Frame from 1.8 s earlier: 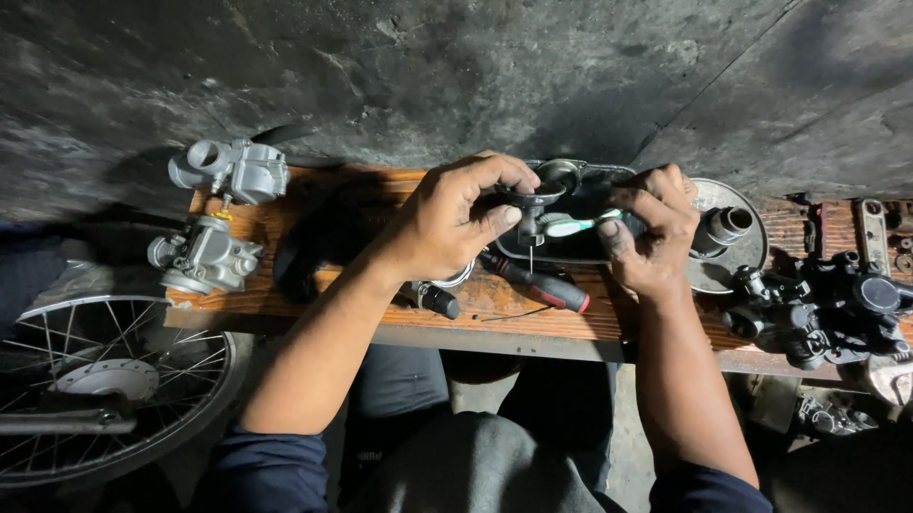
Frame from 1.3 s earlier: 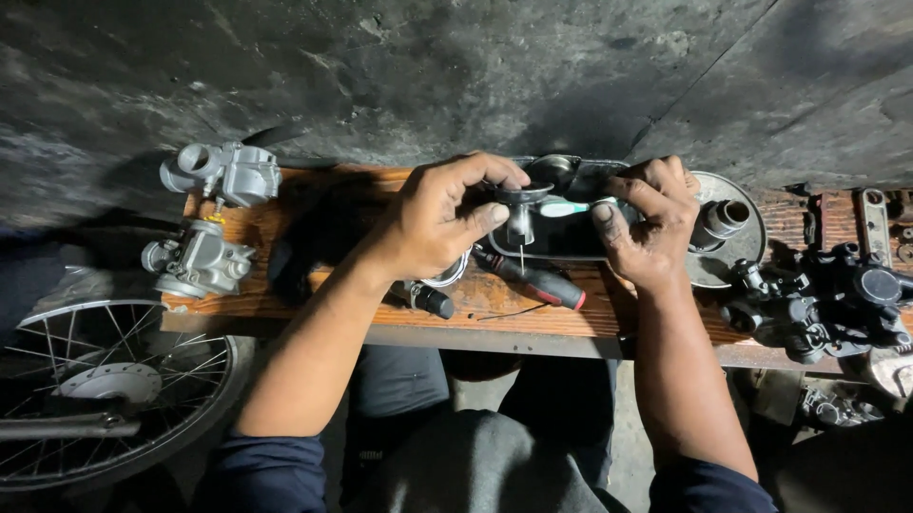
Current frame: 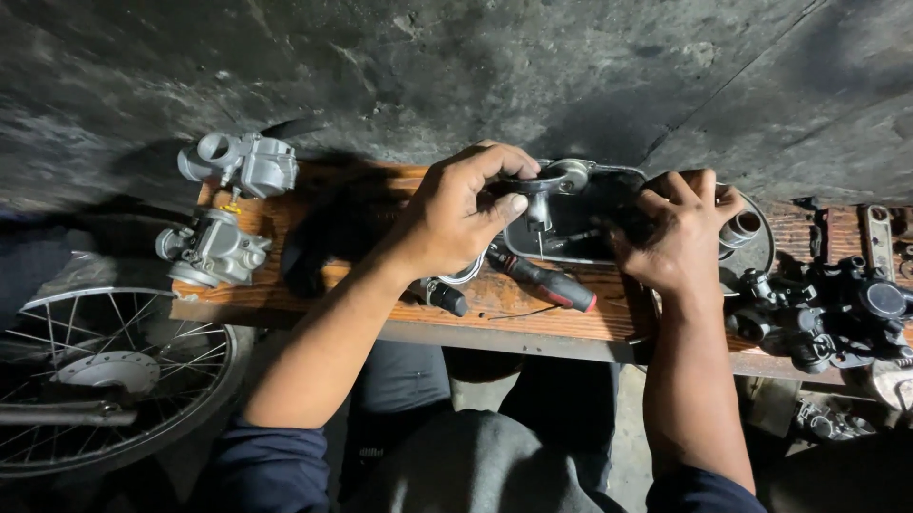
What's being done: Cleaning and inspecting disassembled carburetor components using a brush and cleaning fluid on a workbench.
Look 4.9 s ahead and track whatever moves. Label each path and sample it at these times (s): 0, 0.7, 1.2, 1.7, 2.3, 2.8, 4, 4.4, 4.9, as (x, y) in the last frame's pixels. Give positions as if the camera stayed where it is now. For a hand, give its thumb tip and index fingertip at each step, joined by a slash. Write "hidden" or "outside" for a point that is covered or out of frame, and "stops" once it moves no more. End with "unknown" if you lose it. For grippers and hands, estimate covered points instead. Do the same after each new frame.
carburetor slide with rubber diaphragm and needle: (535, 197) (542, 201) (526, 229) (447, 238) (370, 259) (392, 254) (482, 225) (478, 230) (466, 240)
dark cleaning rag: (322, 239) (322, 239) (322, 239) (322, 239) (322, 239) (334, 231) (421, 271) (441, 254) (432, 254)
left hand: (525, 194)/(532, 181) (529, 203)/(536, 187) (505, 231)/(518, 212) (331, 252)/(322, 220) (322, 244)/(305, 234) (320, 235)/(316, 228) (453, 251)/(445, 240) (470, 264)/(452, 211) (449, 267)/(444, 219)
right hand: (615, 238)/(641, 220) (587, 205)/(607, 160) (549, 221)/(554, 200) (463, 243)/(478, 226) (384, 259)/(396, 246) (399, 257)/(413, 244) (494, 234)/(505, 235) (490, 247)/(504, 241) (496, 258)/(477, 241)

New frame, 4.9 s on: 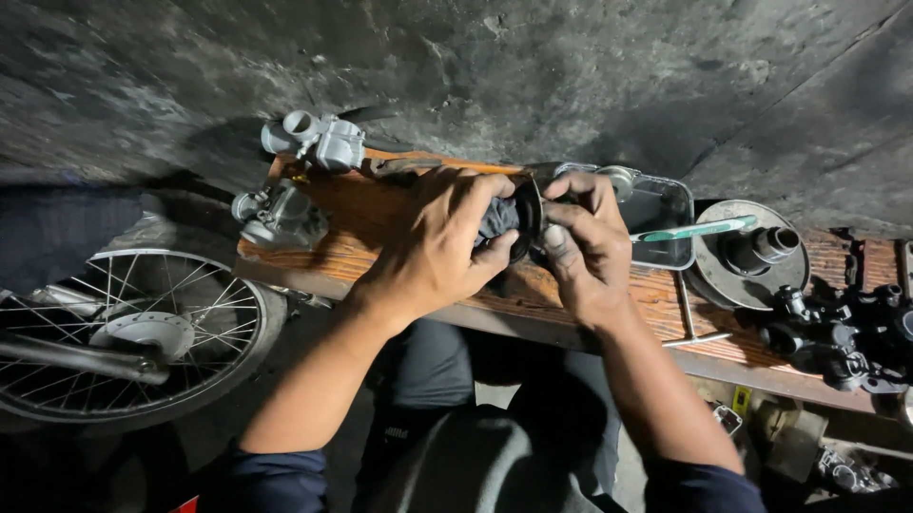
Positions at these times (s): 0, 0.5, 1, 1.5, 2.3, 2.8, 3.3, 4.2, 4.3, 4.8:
carburetor slide with rubber diaphragm and needle: (528, 214) (537, 206) (575, 186) (569, 187) (570, 188) (576, 197) (570, 199) (570, 198) (572, 198) (572, 187)
dark cleaning rag: (498, 221) (517, 217) (562, 195) (568, 197) (559, 202) (545, 191) (553, 202) (541, 194) (542, 195) (559, 201)
left hand: (509, 237)/(513, 190) (521, 228)/(526, 192) (558, 208)/(571, 171) (557, 206)/(576, 177) (547, 210)/(566, 182) (554, 215)/(562, 175) (552, 213)/(571, 181) (548, 219)/(556, 180) (550, 220)/(557, 182) (552, 211)/(573, 180)
right hand: (556, 230)/(536, 217) (543, 234)/(526, 213) (577, 205)/(562, 200) (569, 204)/(562, 206) (571, 198)/(562, 211) (579, 224)/(566, 200) (571, 215)/(568, 216) (574, 222)/(571, 210) (576, 219)/(571, 212) (578, 202)/(567, 208)

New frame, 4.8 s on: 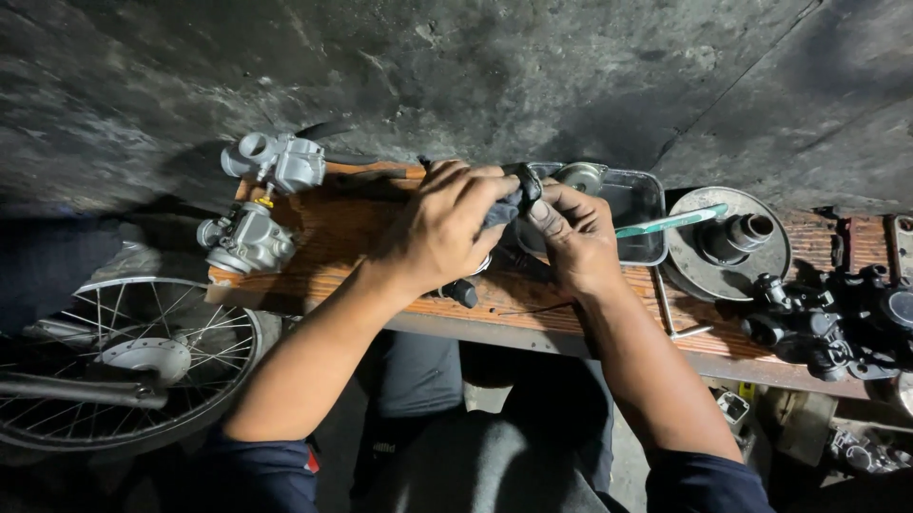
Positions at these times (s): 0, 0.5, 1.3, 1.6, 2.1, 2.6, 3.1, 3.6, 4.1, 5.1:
dark cleaning rag: (501, 211) (485, 209) (483, 209) (487, 215) (493, 222) (480, 216) (495, 226) (496, 222) (491, 221) (380, 190)
left hand: (507, 217)/(520, 186) (508, 225)/(514, 187) (505, 221)/(507, 188) (500, 224)/(510, 192) (503, 220)/(512, 195) (499, 226)/(506, 192) (504, 222)/(515, 199) (506, 223)/(516, 195) (497, 219)/(508, 192) (402, 205)/(387, 151)
right hand: (532, 206)/(523, 212) (522, 225)/(522, 213) (516, 224)/(515, 208) (523, 220)/(521, 216) (524, 213)/(523, 227) (513, 227)/(518, 215) (533, 207)/(529, 222) (528, 203)/(527, 218) (544, 196)/(543, 212) (545, 197)/(544, 201)

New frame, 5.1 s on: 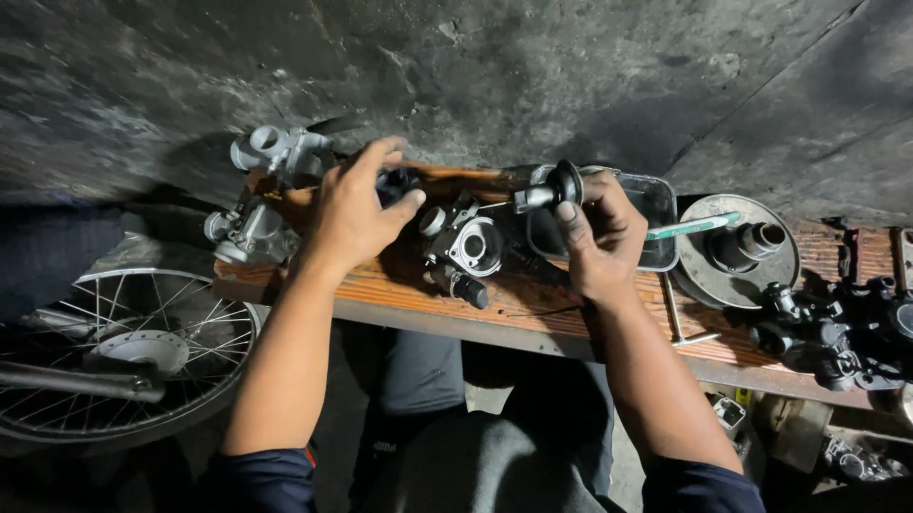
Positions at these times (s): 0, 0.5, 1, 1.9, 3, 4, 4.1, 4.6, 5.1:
carburetor slide with rubber diaphragm and needle: (553, 191) (544, 226) (529, 233) (520, 224) (516, 217) (505, 231) (502, 234) stops
dark cleaning rag: (395, 188) (363, 214) stops
left hand: (415, 204)/(402, 149) (514, 239)/(511, 196) (512, 226)/(518, 198) (506, 232)/(495, 215) (494, 231)/(494, 217) (491, 254)/(488, 231) (487, 255)/(486, 232) (466, 246)/(485, 213) (480, 243)/(479, 221)
right hand: (563, 199)/(561, 204) (546, 241)/(558, 221) (551, 278)/(575, 223) (537, 271)/(566, 211) (561, 255)/(568, 181) (528, 228)/(525, 204) (524, 231)/(521, 207) (520, 231)/(515, 222) (516, 224)/(517, 218)

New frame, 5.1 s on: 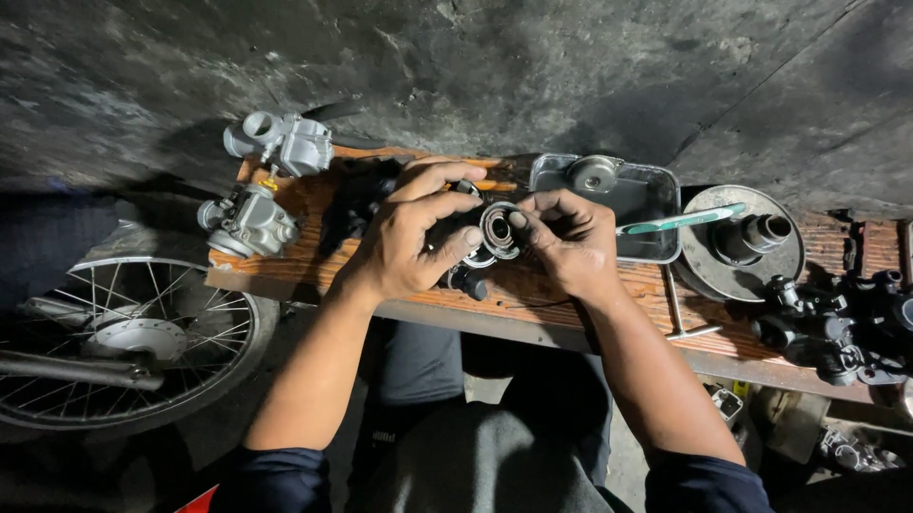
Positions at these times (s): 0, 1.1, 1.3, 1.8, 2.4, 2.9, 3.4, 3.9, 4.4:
left hand: (480, 234)/(480, 211) (489, 236)/(470, 231) (488, 234)/(470, 229) (473, 233)/(453, 231) (478, 217)/(467, 219) (486, 214)/(472, 219) (480, 217)/(470, 223) stops
right hand: (517, 215)/(518, 208) (511, 228)/(513, 223) (509, 228)/(512, 224) (500, 225)/(504, 212) (510, 222)/(514, 220) (511, 221)/(514, 215) (542, 192)/(546, 181) (518, 220)/(524, 201) (508, 246)/(513, 218)

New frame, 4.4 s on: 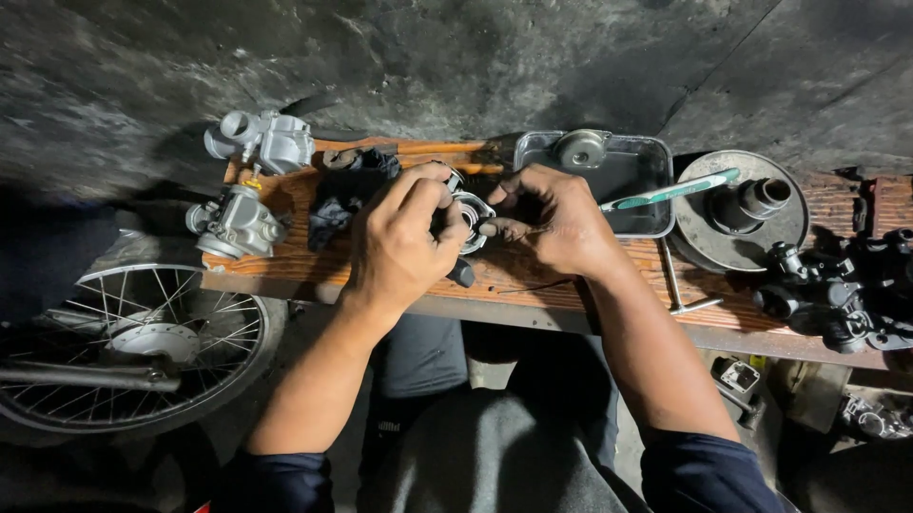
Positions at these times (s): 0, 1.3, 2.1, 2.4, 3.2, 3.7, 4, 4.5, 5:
left hand: (452, 201)/(443, 209) (465, 238)/(473, 201) (454, 237)/(466, 193) (456, 235)/(462, 190) (442, 223)/(458, 190) (451, 240)/(458, 193) (456, 246)/(457, 190) stops
right hand: (489, 230)/(492, 201) (482, 228)/(483, 192) (487, 247)/(468, 202) (478, 259)/(471, 201) (486, 257)/(473, 211) (491, 259)/(476, 224) (492, 260)/(476, 228) (490, 265)/(477, 238) (486, 264)/(482, 244)

